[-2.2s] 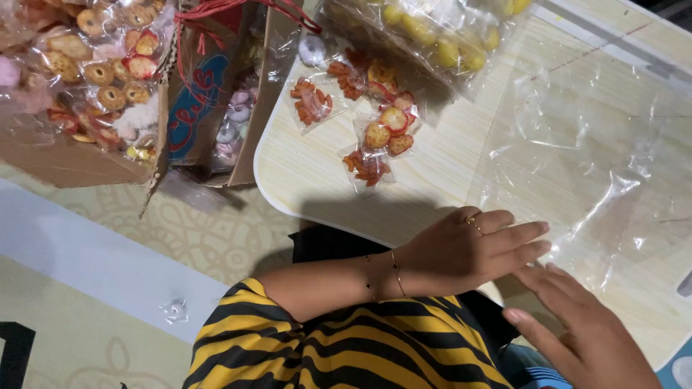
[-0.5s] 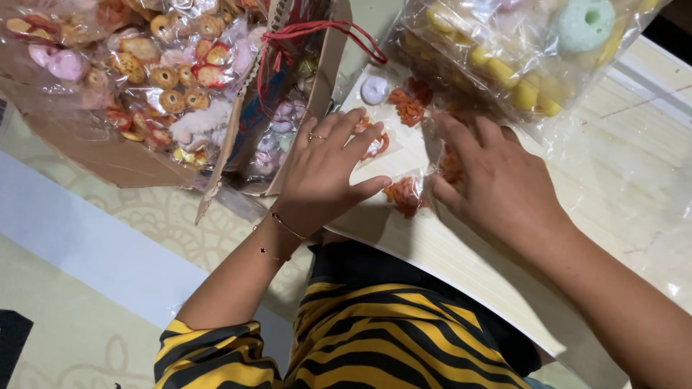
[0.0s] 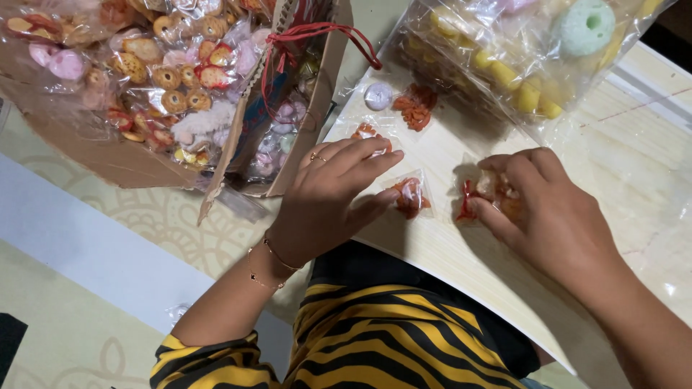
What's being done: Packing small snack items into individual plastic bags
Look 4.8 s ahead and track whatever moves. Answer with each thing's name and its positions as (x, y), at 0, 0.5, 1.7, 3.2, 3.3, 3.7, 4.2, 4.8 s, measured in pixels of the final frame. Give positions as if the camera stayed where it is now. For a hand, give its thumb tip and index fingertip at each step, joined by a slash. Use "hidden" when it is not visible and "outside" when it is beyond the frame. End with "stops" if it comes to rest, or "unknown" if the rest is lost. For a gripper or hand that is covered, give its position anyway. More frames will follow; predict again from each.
small orange snack packet: (409, 197) (409, 197) (409, 197) (409, 197) (409, 197) (409, 197) (402, 191) (553, 295)
left hand: (398, 197)/(396, 157) (380, 232)/(390, 196) (236, 168)/(234, 142) (13, 20)/(3, 57) (53, 5)/(35, 33) (162, 91)/(141, 74) (429, 198)/(409, 157) (589, 319)/(580, 293)

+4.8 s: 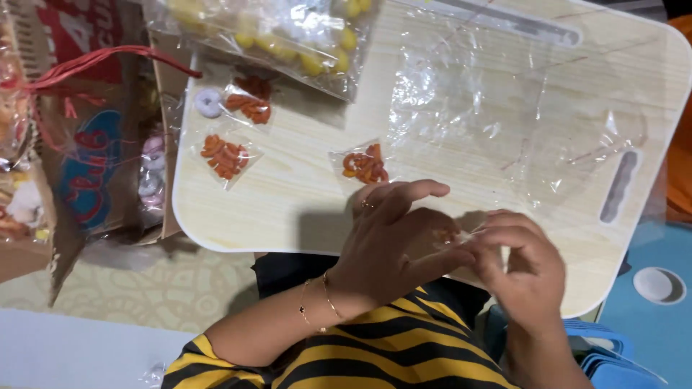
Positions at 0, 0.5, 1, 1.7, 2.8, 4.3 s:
large clear plastic bag: (460, 124) (456, 132) (453, 128) (456, 121) (468, 110) (455, 139)
small orange snack packet: (454, 236) (567, 227) (542, 234) (451, 240) (453, 162) (453, 47)
left hand: (462, 255)/(453, 231) (426, 218)/(412, 233) (432, 206)/(415, 214) (430, 196)/(417, 212) (494, 242)/(474, 219) (450, 253)/(455, 258)
right hand: (477, 249)/(479, 242) (589, 240)/(602, 225) (565, 242)/(571, 230) (466, 265)/(465, 252) (438, 230)/(460, 159) (424, 121)/(439, 69)

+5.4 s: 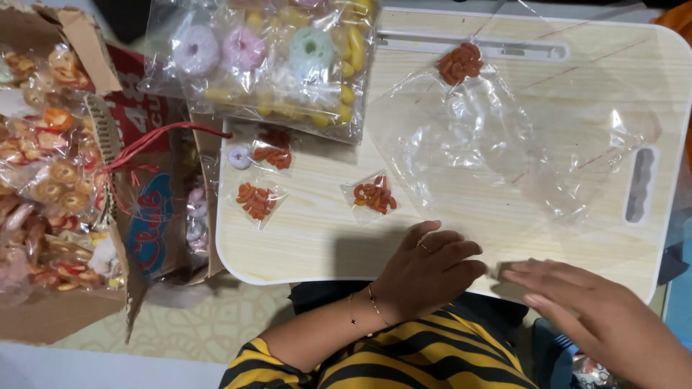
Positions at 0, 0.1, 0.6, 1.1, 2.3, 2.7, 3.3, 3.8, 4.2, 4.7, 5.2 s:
small orange snack packet: (374, 194) (374, 194) (374, 194) (373, 200) (373, 215) (419, 203) (474, 228) (473, 214) (470, 215) (474, 215) (482, 225)
left hand: (472, 265)/(479, 271) (472, 271)/(480, 272) (368, 214)/(352, 186) (374, 219)/(353, 179) (385, 235)/(358, 213) (423, 206)/(409, 184) (493, 252)/(473, 201) (474, 224)/(465, 198) (470, 219)/(463, 222) (472, 229)/(464, 225) (478, 232)/(472, 215)
right hand: (531, 305)/(506, 273) (593, 268)/(571, 244) (644, 158)/(668, 129) (644, 156)/(666, 130) (665, 157)/(677, 130) outside/(681, 190) (479, 248)/(489, 226) (484, 229)/(486, 213) (483, 229)/(486, 205) (482, 228)/(486, 219) (479, 236)/(481, 217)

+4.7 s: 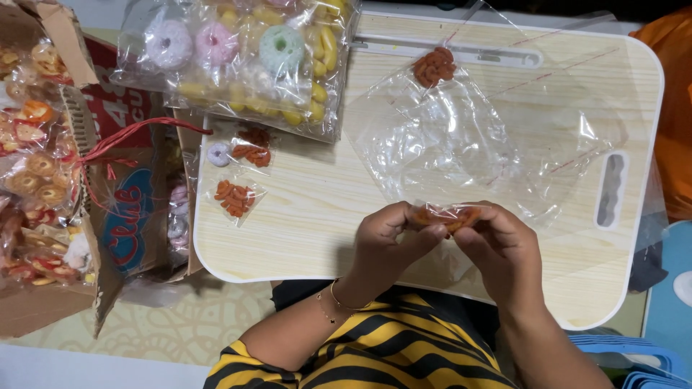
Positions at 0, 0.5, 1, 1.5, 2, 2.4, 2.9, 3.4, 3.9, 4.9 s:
small orange snack packet: (446, 217) (452, 227) (592, 218) (511, 262) (490, 225) (459, 195) (445, 177) (414, 134) (401, 118) (402, 122)
left hand: (440, 231)/(433, 226) (445, 233)/(440, 217) (473, 245)/(467, 220) (451, 241)/(455, 231) (473, 240)/(467, 231) (483, 252)/(474, 234) (478, 248)/(470, 237) (477, 242)/(470, 241) (480, 248)/(467, 249) (433, 251)/(438, 232)
right hand: (453, 230)/(457, 221) (450, 239)/(452, 220) (621, 222)/(654, 196) (530, 259)/(524, 250) (509, 258)/(502, 243) (470, 251)/(461, 223) (465, 244)/(440, 189) (421, 182)/(411, 144) (410, 180)/(401, 133) (414, 178)/(402, 136)

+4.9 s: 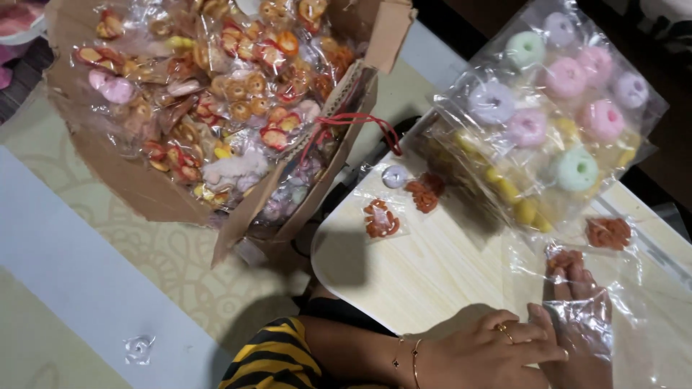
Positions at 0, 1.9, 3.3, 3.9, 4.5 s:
small orange snack packet: (563, 260) (548, 268) (586, 265) (576, 249) (564, 254)
left hand: outside/(539, 376) (494, 373)/(525, 357) (529, 342)/(555, 354) (542, 346)/(547, 357) (544, 356)/(548, 364)
right hand: (537, 311)/(556, 272) (535, 309)/(538, 309) (549, 308)/(582, 269) (542, 301)/(552, 259) (542, 293)/(554, 253)

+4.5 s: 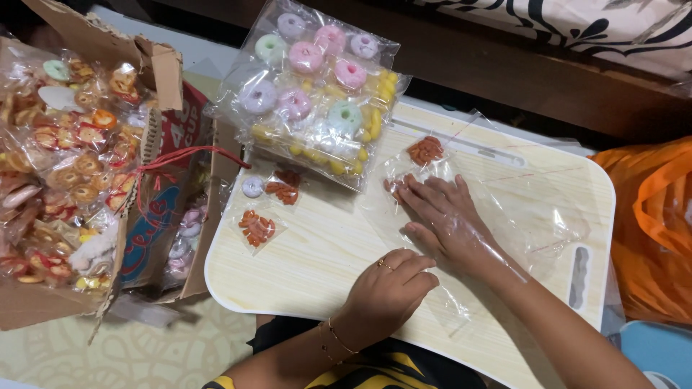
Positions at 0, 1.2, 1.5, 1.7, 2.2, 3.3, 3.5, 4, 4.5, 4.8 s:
small orange snack packet: (399, 186) (398, 172) stops
small orange snack packet: (283, 187) (283, 187) (283, 187) (283, 187) (283, 187) (283, 187) (283, 187) (295, 199) (314, 218) (325, 220)
left hand: (427, 276)/(432, 281) (424, 278)/(428, 281) (428, 281)/(429, 282) (425, 278)/(424, 282) (415, 275)/(413, 281) (308, 218)/(310, 208) (279, 194)/(260, 176) (292, 198)/(273, 199) (306, 223)/(295, 223) (319, 225)/(309, 226)
right hand: (411, 226)/(402, 189) (408, 221)/(402, 184) (412, 229)/(405, 198) (415, 229)/(408, 194) (502, 343)/(478, 309) (600, 242)/(596, 231) (594, 239)/(591, 234) (587, 238)/(588, 234) stops

